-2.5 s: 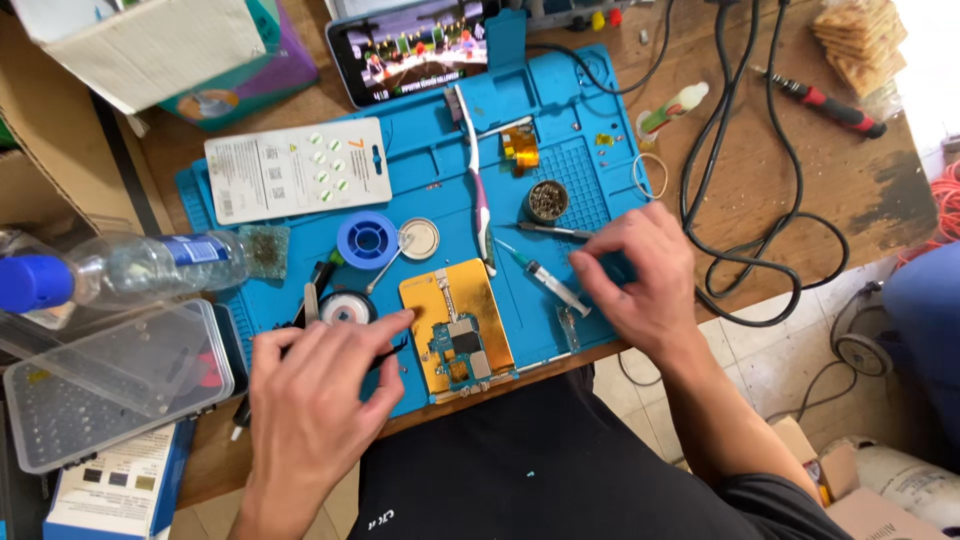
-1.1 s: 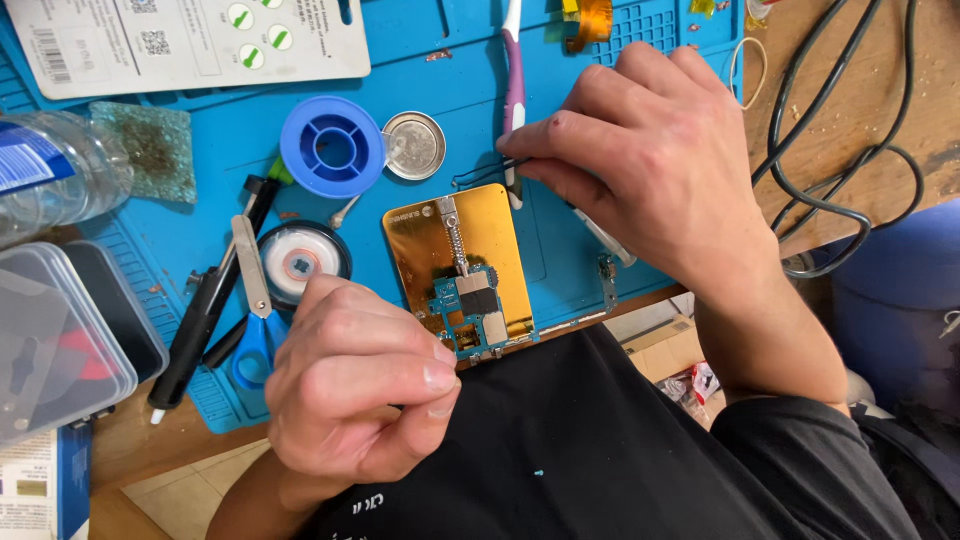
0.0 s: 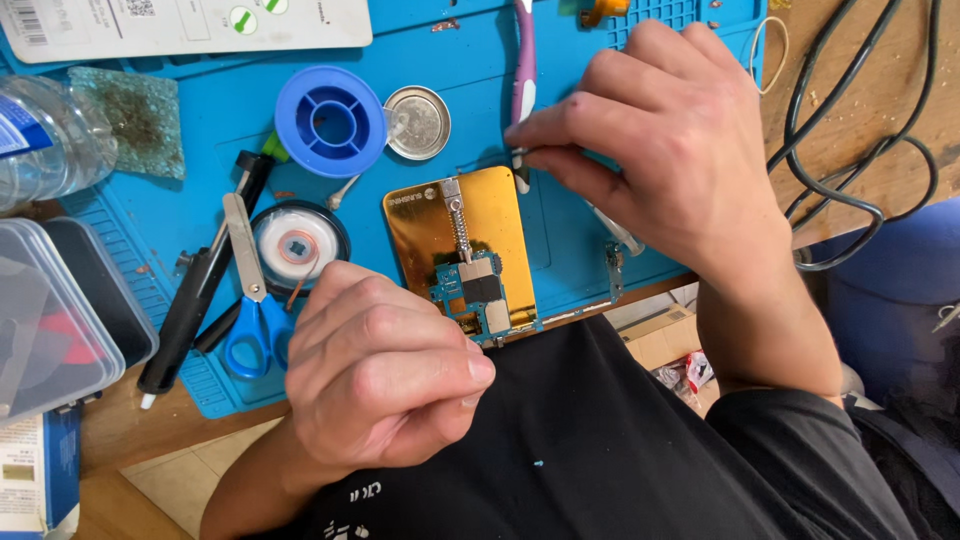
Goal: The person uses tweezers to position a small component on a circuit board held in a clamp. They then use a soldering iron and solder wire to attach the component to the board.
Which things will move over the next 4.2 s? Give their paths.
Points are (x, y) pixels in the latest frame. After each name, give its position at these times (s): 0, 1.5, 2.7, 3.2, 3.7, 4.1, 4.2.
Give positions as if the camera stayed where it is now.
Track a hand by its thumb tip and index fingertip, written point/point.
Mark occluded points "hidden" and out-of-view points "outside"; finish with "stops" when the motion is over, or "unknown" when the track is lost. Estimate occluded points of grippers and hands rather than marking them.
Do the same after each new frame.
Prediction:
black curved tweezers: (513, 156) (550, 349) (551, 345) (552, 332) (551, 336) stops
left hand: (474, 394)/(483, 361) (509, 399)/(506, 383) (507, 406)/(513, 387) (508, 399)/(505, 384) (510, 391)/(502, 379) (508, 375)/(502, 371) (507, 382)/(502, 373)
right hand: (513, 150)/(521, 124) (565, 340)/(537, 335) (569, 335)/(538, 327) (576, 313)/(546, 304) (571, 322)/(546, 312) stops

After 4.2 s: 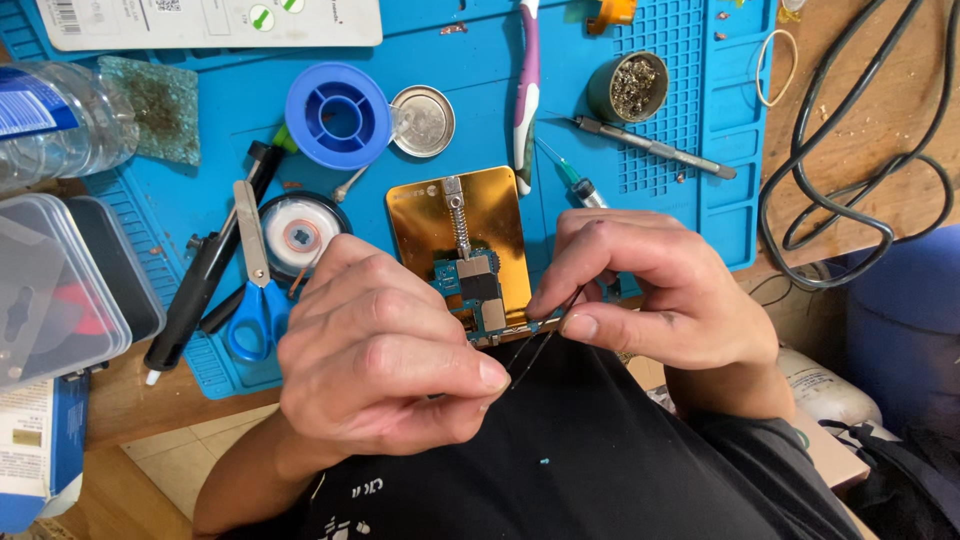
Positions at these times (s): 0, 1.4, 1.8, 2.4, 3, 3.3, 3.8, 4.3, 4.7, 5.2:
black curved tweezers: (546, 334) (549, 331) (550, 338) (565, 355) (560, 356) (561, 361) (572, 342) (569, 332) (566, 328) (562, 325)
tiny metal component: hidden (499, 378) (495, 379) (510, 376) (503, 366) (502, 373) (508, 348) (514, 341) (512, 335) (510, 330)
left hand: (497, 371)/(494, 361) (493, 371)/(482, 375) (495, 370)/(478, 367) (481, 378)/(480, 338) (503, 360)/(500, 347) (504, 363)/(498, 359) (504, 331)/(506, 321) (510, 310)/(497, 320) (511, 315)/(498, 312) (505, 322)/(501, 312)
right hand: (564, 321)/(543, 309) (558, 335)/(535, 322) (563, 339)/(544, 319) (585, 356)/(580, 316) (579, 366)/(578, 321) (585, 363)/(577, 320) (597, 346)/(588, 302) (590, 338)/(582, 298) (587, 334)/(582, 294) (585, 332)/(578, 288)

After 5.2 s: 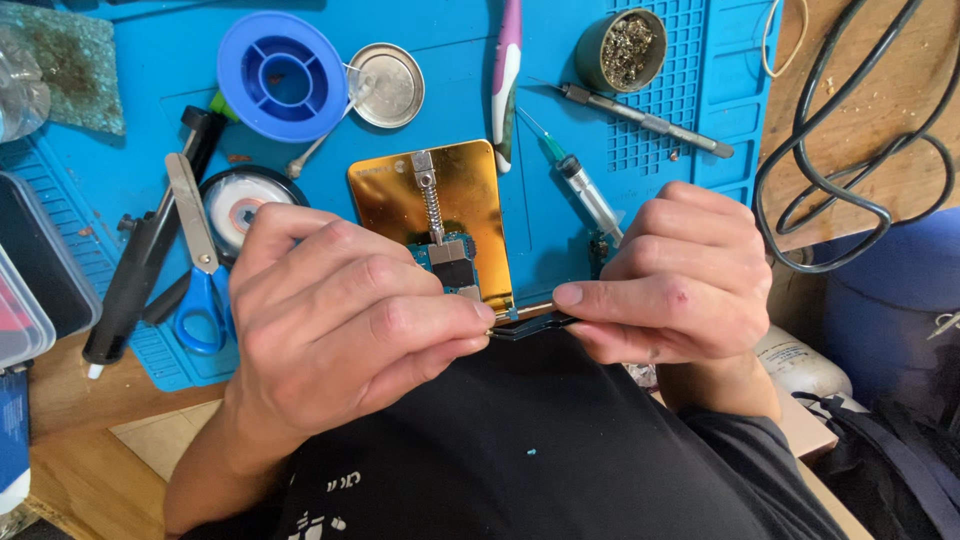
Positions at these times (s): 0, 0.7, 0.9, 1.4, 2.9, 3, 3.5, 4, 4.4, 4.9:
black curved tweezers: (546, 322) (547, 315) (543, 289) (516, 250) (502, 241) stops
tiny metal component: (489, 330) (491, 322) (487, 294) (463, 247) (450, 241) stops
left hand: (482, 325)/(479, 311) (484, 318)/(485, 298) (451, 298)/(448, 279) (422, 255)/(413, 255) (425, 230)/(416, 246) (426, 233)/(417, 247) (426, 228)/(417, 247) (430, 234)/(420, 233) (400, 220)/(416, 249) (413, 223)/(418, 248)
right hand: (570, 331)/(564, 282) (567, 322)/(565, 276) (565, 300)/(564, 256) (524, 262)/(527, 228) (511, 255)/(517, 223) (511, 253)/(517, 223) (517, 254)/(522, 222) (513, 251)/(516, 224) stops

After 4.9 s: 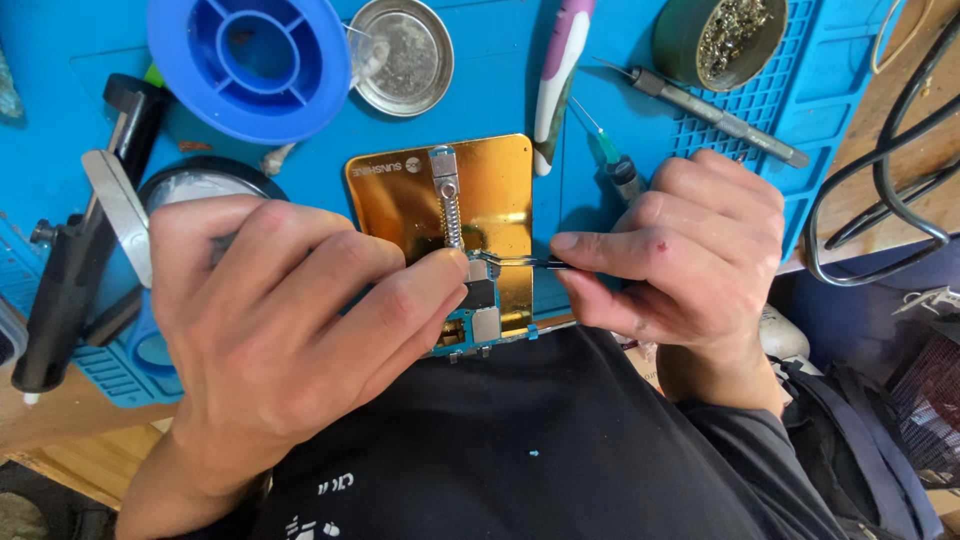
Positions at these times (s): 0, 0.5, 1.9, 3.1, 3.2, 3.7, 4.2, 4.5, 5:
black curved tweezers: (542, 262) (543, 266) (537, 268) (537, 268) (538, 268) (571, 264) (585, 291) (564, 280) (544, 280)
left hand: (441, 245)/(443, 271) (455, 256)/(443, 269) (455, 251)/(401, 288) (456, 253)/(404, 287) (455, 251)/(404, 289) (433, 238)/(436, 274) (465, 252)/(442, 274) (439, 245)/(451, 260) (475, 264)/(455, 283)
right hand: (553, 276)/(559, 241) (555, 285)/(561, 242) (545, 283)/(551, 244) (548, 284)/(550, 245) (547, 285)/(552, 244) (578, 279)/(591, 237) (619, 292)/(620, 246) (590, 290)/(591, 244) (566, 286)/(571, 246)

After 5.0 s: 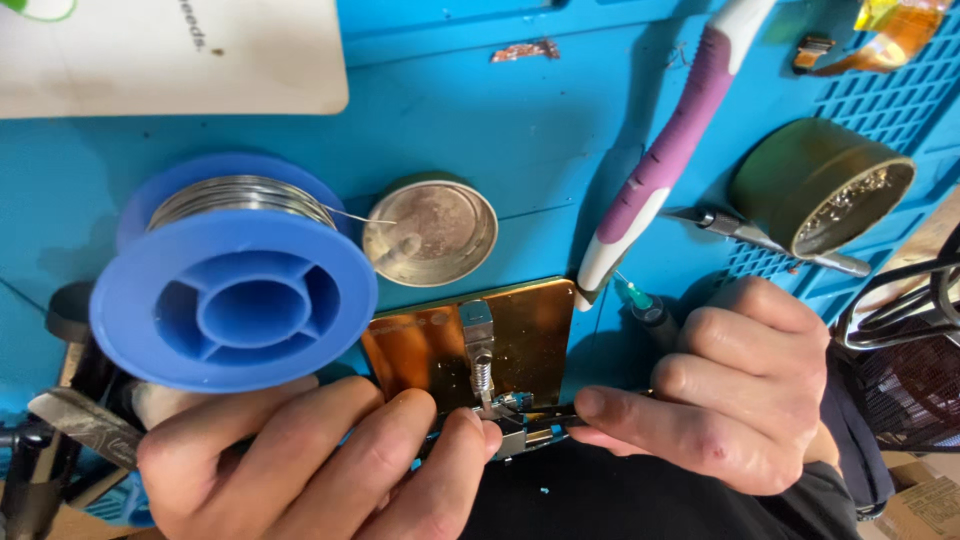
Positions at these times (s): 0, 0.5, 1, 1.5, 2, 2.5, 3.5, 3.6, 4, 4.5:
left hand: (488, 418)/(465, 436) (476, 417)/(461, 442) (472, 416)/(461, 436) (470, 409)/(464, 433) (462, 408)/(467, 439) (474, 409)/(468, 433) (465, 408)/(467, 434) (461, 411)/(466, 431) (459, 411)/(466, 429) (437, 403)/(461, 434)

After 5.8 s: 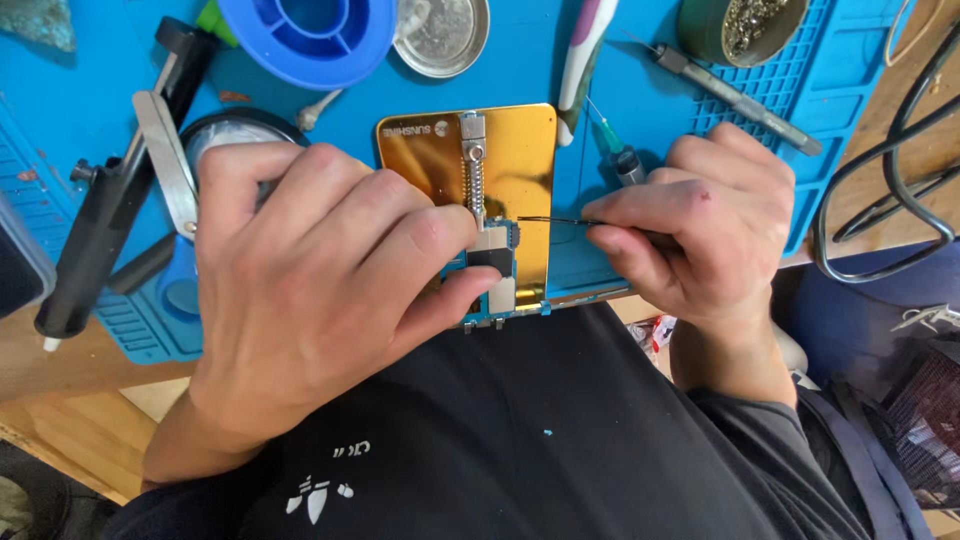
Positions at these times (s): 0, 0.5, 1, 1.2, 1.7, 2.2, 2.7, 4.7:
black curved tweezers: (579, 222) (571, 224) (584, 222) (582, 223) (571, 231) (677, 195) (753, 159) (759, 165)
left hand: (507, 266)/(445, 231) (504, 276)/(451, 226) (507, 262)/(467, 225) (508, 260)/(468, 223) (502, 275)/(458, 216) (468, 275)/(451, 247) outside/(344, 416) (419, 346)/(408, 308)
right hand: (599, 238)/(600, 201) (583, 240)/(589, 207) (590, 236)/(593, 198) (578, 239)/(591, 200) (581, 241)/(586, 210) (665, 206)/(687, 167) (764, 158)/(784, 147) (753, 142)/(767, 104)

